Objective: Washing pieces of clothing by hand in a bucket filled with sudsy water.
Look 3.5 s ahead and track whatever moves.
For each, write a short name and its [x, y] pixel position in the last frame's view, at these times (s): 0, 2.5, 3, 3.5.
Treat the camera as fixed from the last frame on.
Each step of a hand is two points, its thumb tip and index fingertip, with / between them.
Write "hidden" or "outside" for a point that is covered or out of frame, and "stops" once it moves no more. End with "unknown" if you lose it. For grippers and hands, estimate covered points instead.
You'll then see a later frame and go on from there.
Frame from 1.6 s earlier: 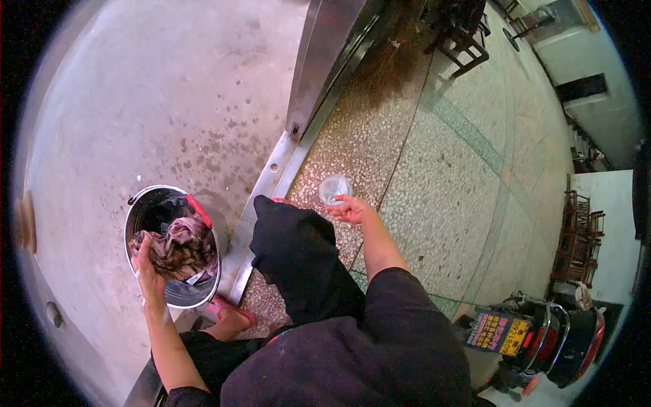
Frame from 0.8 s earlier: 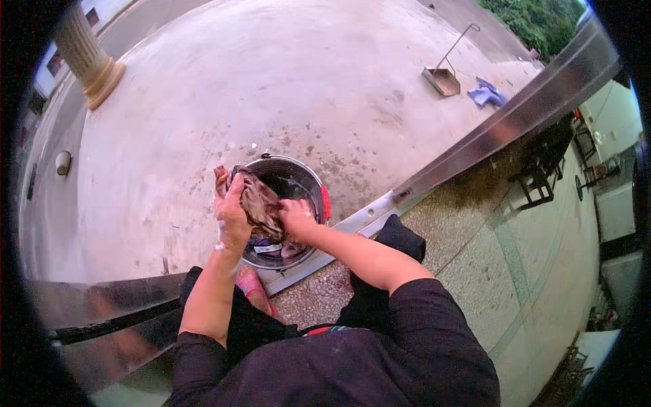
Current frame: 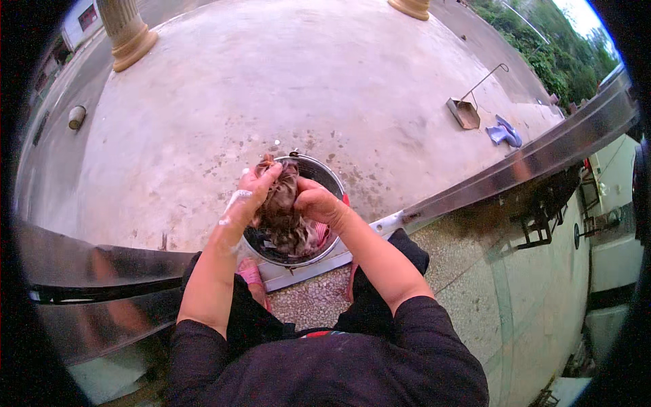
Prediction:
wet pinkish-brown patterned garment: [281, 203] [290, 230] [299, 213] [287, 225]
left hand: [277, 165]/[279, 169] [273, 196]/[278, 197] [259, 195]/[270, 189] [267, 189]/[276, 188]
right hand: [295, 199]/[278, 185] [270, 194]/[271, 196] [261, 211]/[266, 211] [280, 193]/[281, 186]

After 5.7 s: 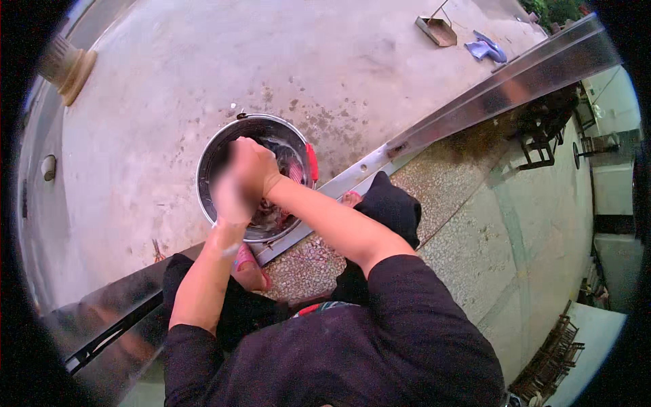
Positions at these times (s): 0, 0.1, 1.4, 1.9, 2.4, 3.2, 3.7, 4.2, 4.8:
wet pinkish-brown patterned garment: [262, 212] [252, 214] [245, 212] [240, 190] [246, 217] [245, 204] [245, 188] [227, 183] [258, 166]
left hand: [229, 171]/[239, 168] [217, 177]/[225, 175] [226, 180]/[228, 175] [209, 188]/[198, 184] [210, 171]/[222, 165] [213, 169]/[222, 163] [202, 195]/[207, 180] [223, 166]/[215, 152] [214, 169]/[218, 161]
right hand: [232, 165]/[239, 162] [212, 191]/[217, 184] [217, 174]/[219, 170] [200, 215]/[198, 207] [216, 178]/[216, 171] [214, 173]/[222, 170] [193, 207]/[199, 200] [205, 142]/[197, 139] [257, 121]/[248, 115]

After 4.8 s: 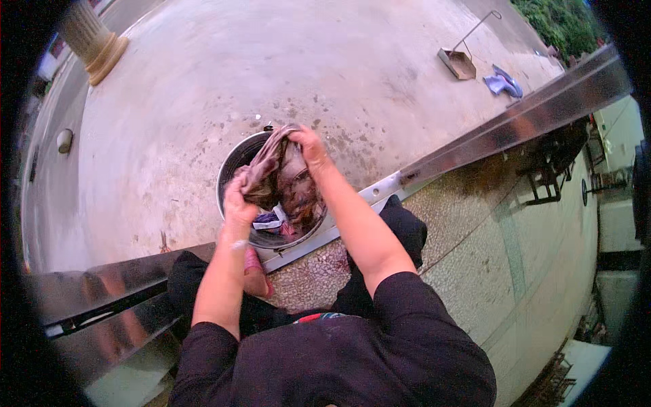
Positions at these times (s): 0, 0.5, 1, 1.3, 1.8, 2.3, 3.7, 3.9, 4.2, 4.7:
wet pinkish-brown patterned garment: [284, 177] [266, 206] [284, 201] [265, 208] [258, 200] [271, 229] [273, 221] [259, 205] [262, 209] [275, 220]
left hand: [243, 174]/[248, 167] [253, 195]/[252, 197] [272, 189]/[277, 190] [248, 202]/[252, 202] [230, 193]/[233, 187] [252, 199]/[257, 196] [254, 197]/[261, 198] [249, 193]/[246, 194] [244, 202]/[254, 204] [255, 200]/[264, 200]
right hand: [289, 137]/[281, 131] [239, 239]/[247, 233] [272, 187]/[280, 189] [244, 215]/[253, 215] [263, 181]/[256, 172] [244, 205]/[252, 203] [251, 202]/[256, 201] [242, 229]/[247, 223] [241, 228]/[250, 227] [255, 196]/[263, 198]

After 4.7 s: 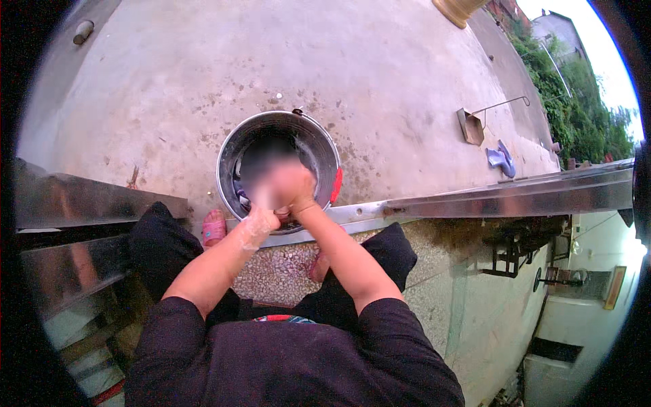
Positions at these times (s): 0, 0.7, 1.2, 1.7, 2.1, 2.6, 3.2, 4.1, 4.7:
wet pinkish-brown patterned garment: [279, 203] [296, 176] [279, 183] [283, 194] [261, 177] [280, 169] [248, 176] [273, 173] [272, 176]
left hand: [265, 175]/[274, 179] [279, 168]/[287, 157] [254, 166]/[268, 166] [275, 166]/[286, 168] [274, 171]/[274, 164] [245, 152]/[248, 149] [264, 179]/[270, 179] [263, 170]/[272, 169] [267, 171]/[271, 170]
right hand: [273, 172]/[279, 177] [334, 152]/[335, 142] [243, 202]/[247, 192] [284, 161]/[285, 167] [286, 166]/[272, 147] [321, 153]/[316, 152] [250, 189]/[255, 187] [254, 192]/[260, 187] [248, 201]/[255, 195]

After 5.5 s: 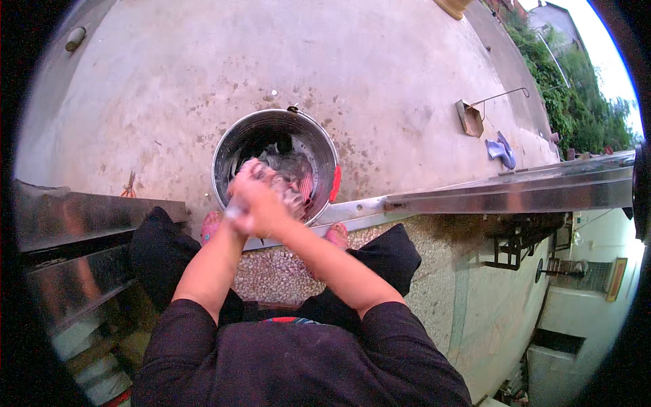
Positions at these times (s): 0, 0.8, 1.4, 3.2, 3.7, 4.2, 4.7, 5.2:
wet pinkish-brown patterned garment: [278, 189] [297, 186] [251, 175] [261, 199] [269, 190] [267, 205] [271, 196] [279, 197]
left hand: [248, 173]/[255, 163] [295, 190]/[284, 159] [222, 140]/[244, 127] [258, 178]/[266, 174] [247, 150]/[253, 156] [259, 174]/[269, 169] [230, 183]/[246, 177] [286, 192]/[284, 161]
right hand: [240, 195]/[245, 186] [317, 143]/[316, 152] [299, 180]/[293, 172] [261, 187]/[266, 181] [281, 175]/[276, 171] [264, 177]/[269, 180] [242, 189]/[245, 185] [290, 138]/[287, 146]

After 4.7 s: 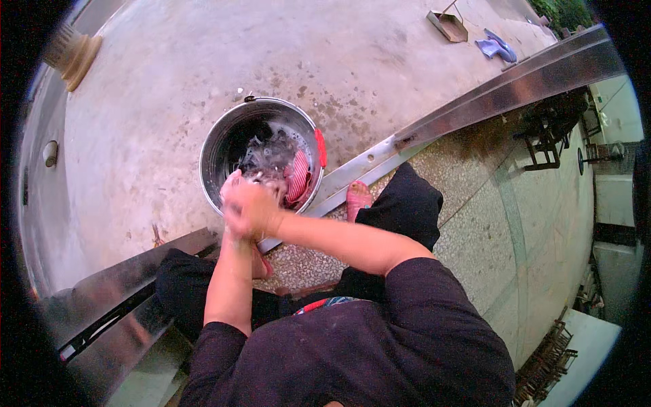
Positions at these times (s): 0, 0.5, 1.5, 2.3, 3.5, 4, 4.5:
wet pinkish-brown patterned garment: [264, 188] [268, 186] [267, 190] [264, 182] [266, 198] [253, 189] [269, 209]
left hand: [224, 193]/[237, 181] [274, 179]/[261, 151] [255, 167]/[265, 163] [244, 162]/[249, 164] [246, 175]/[254, 170] [212, 163]/[218, 164] [240, 178]/[248, 171]
right hand: [232, 195]/[235, 190] [249, 129]/[253, 137] [253, 169]/[264, 171] [263, 154]/[267, 152] [251, 174]/[259, 175] [258, 183]/[261, 182] [245, 184]/[253, 188]

